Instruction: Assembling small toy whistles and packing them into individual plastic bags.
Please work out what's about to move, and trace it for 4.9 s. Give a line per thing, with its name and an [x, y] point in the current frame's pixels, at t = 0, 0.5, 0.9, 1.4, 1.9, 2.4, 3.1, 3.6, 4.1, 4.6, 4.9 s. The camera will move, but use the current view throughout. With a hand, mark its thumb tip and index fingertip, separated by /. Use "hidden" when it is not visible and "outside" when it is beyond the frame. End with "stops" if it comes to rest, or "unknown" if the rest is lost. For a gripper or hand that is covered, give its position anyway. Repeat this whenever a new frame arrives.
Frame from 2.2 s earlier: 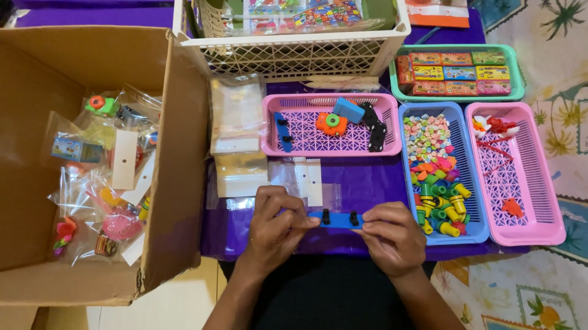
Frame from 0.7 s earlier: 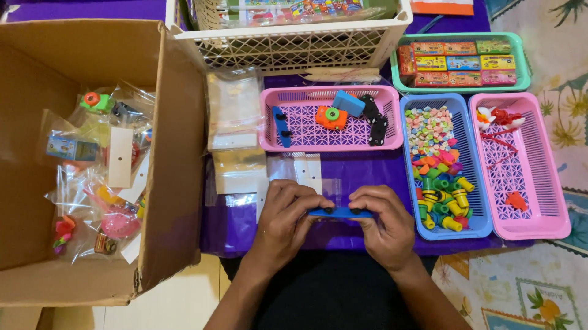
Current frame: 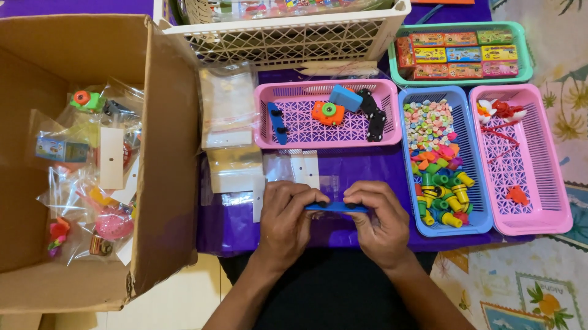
left hand: [321, 202]/[327, 197] [320, 206]/[327, 203] [328, 218]/[319, 199] [311, 210]/[313, 214] [305, 207]/[314, 208] [327, 233]/[314, 203] [312, 218]/[319, 199] [308, 206]/[314, 204] [315, 215]/[307, 205] [317, 221]/[294, 207] [314, 221]/[297, 196]
right hand: [345, 205]/[346, 197] [341, 209]/[344, 202] [351, 208]/[353, 202] [348, 218]/[349, 212] [365, 204]/[348, 200] [368, 206]/[351, 202] [368, 199]/[359, 192] [353, 214]/[346, 188] [342, 218]/[348, 206] [346, 219]/[357, 215] [345, 220]/[348, 207]

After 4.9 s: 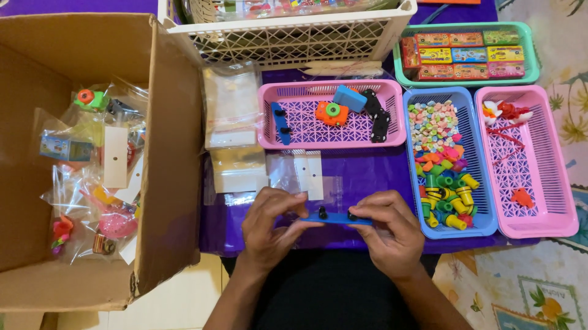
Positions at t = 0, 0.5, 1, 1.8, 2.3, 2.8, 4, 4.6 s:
blue toy skateboard: [336, 218] [330, 226] [330, 226] [357, 187] [373, 197] [369, 207] [346, 204] [333, 203]
clear plastic bag with white header: [300, 197] [300, 197] [300, 197] [300, 197] [299, 200] [298, 204] [307, 195] [314, 188]
left hand: [319, 223]/[302, 197] [318, 226]/[309, 211] [320, 226]/[308, 218] [302, 205]/[294, 187] [331, 211]/[326, 191] [326, 208]/[320, 202] [335, 211]/[331, 200] [338, 212]/[331, 200]
right hand: [350, 222]/[353, 209] [344, 230]/[344, 218] [346, 226]/[342, 215] [370, 195]/[370, 183] [383, 202]/[379, 193] [380, 211]/[371, 204] [369, 200]/[382, 178] [353, 203]/[355, 181]

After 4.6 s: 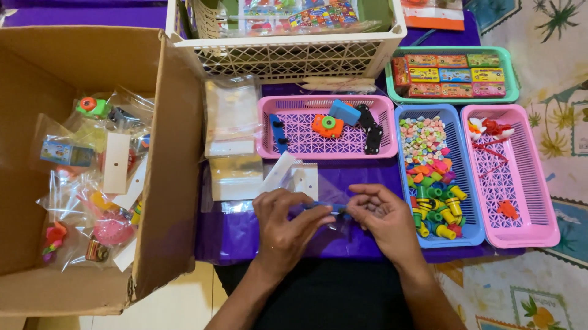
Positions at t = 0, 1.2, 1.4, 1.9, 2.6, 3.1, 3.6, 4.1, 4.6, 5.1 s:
blue toy skateboard: [329, 210] [322, 209] [323, 210] [329, 208] [318, 209] [316, 208] [315, 208] [317, 211] [304, 205] [292, 197]
clear plastic bag with white header: [311, 195] [304, 190] [305, 197] [310, 199] [304, 199] [306, 200] [307, 199] [310, 205] [304, 197] [294, 197]
left hand: [334, 218]/[328, 206] [323, 206]/[319, 178] [331, 212]/[326, 185] [304, 197]/[313, 171] [308, 199]/[313, 168] [318, 206]/[316, 174] [329, 214]/[332, 181] [300, 202]/[302, 165] [260, 178]/[286, 161] [254, 192]/[287, 155]
right hand: [349, 210]/[350, 189] [351, 216]/[353, 212] [353, 211]/[349, 205] [352, 214]/[350, 211] [344, 217]/[343, 209] [343, 216]/[343, 214] [339, 215]/[356, 192] [341, 216]/[342, 207] [333, 243]/[330, 213] [327, 250]/[313, 203]

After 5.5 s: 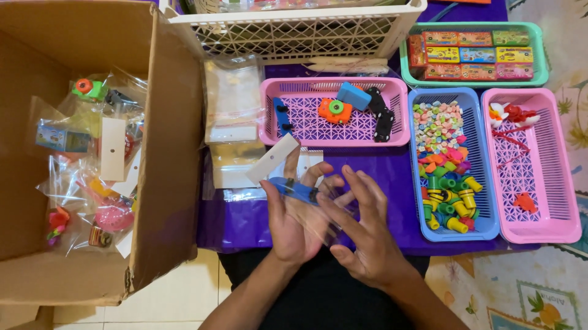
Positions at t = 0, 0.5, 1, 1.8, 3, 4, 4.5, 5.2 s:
blue toy skateboard: [297, 190] [297, 188] [300, 179] [307, 181] [326, 197] [321, 207] [322, 207] [307, 199]
clear plastic bag with white header: [300, 188] [300, 188] [301, 183] [307, 184] [326, 192] [322, 200] [322, 198] [311, 194]
left hand: [264, 182]/[298, 147] [270, 175]/[293, 144] [302, 184]/[294, 143] [320, 206]/[321, 148] [349, 233]/[341, 161] [336, 213]/[339, 154] [348, 221]/[352, 161] [332, 220]/[327, 150]
right hand: [336, 248]/[320, 199] [333, 248]/[318, 204] [329, 248]/[318, 201] [342, 231]/[329, 185] [352, 201]/[353, 190] [346, 210]/[344, 199] [352, 210]/[356, 203] [344, 213]/[333, 198]

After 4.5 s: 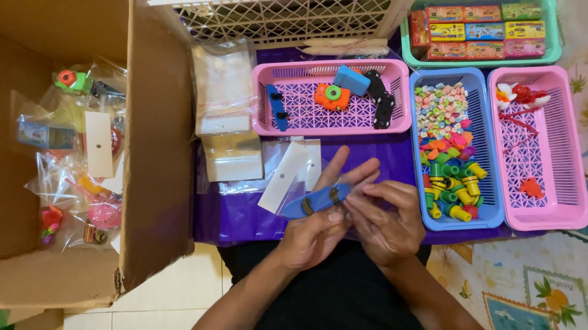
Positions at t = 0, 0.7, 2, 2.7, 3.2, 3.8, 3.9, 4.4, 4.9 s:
blue toy skateboard: [316, 201] [301, 193] [317, 201] [326, 201] [331, 201] [326, 200] [326, 200] [330, 218] [339, 231]
clear plastic bag with white header: [316, 192] [304, 188] [327, 200] [327, 188] [331, 188] [326, 194] [328, 193] [329, 205] [338, 224]
left hand: [342, 215]/[347, 151] [326, 215]/[320, 141] [317, 222]/[311, 162] [318, 186]/[312, 163] [314, 181]/[316, 169] [296, 176]/[303, 172] [296, 178]/[303, 173] [322, 184]/[324, 184] [327, 192]/[327, 184]
right hand: [347, 203]/[351, 196] [339, 206]/[328, 191] [371, 198]/[359, 163] [344, 185]/[342, 184] [347, 181]/[352, 178] [349, 186]/[350, 197] [351, 188]/[353, 199] [352, 187]/[354, 199] [359, 194]/[359, 205]

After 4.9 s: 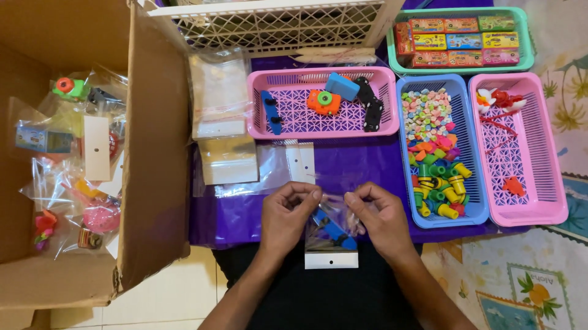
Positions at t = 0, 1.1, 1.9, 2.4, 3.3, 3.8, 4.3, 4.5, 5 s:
thin clear adhesive backing strip: hidden hidden hidden hidden hidden [328, 181] [373, 164] [396, 141] [327, 49]
left hand: [321, 192]/[320, 184] [317, 195]/[315, 193] [306, 206]/[321, 189] [306, 217]/[322, 197] [307, 218]/[322, 199] [314, 217]/[323, 192] [314, 217]/[325, 191] [313, 218]/[325, 191] [317, 223]/[324, 192]
right hand: [351, 193]/[352, 204] [349, 192]/[360, 171] [316, 179]/[313, 175] [317, 179]/[321, 181] [315, 178]/[319, 181] [337, 167]/[337, 167] [395, 155]/[392, 155] [414, 123]/[415, 122] [351, 33]/[353, 38]

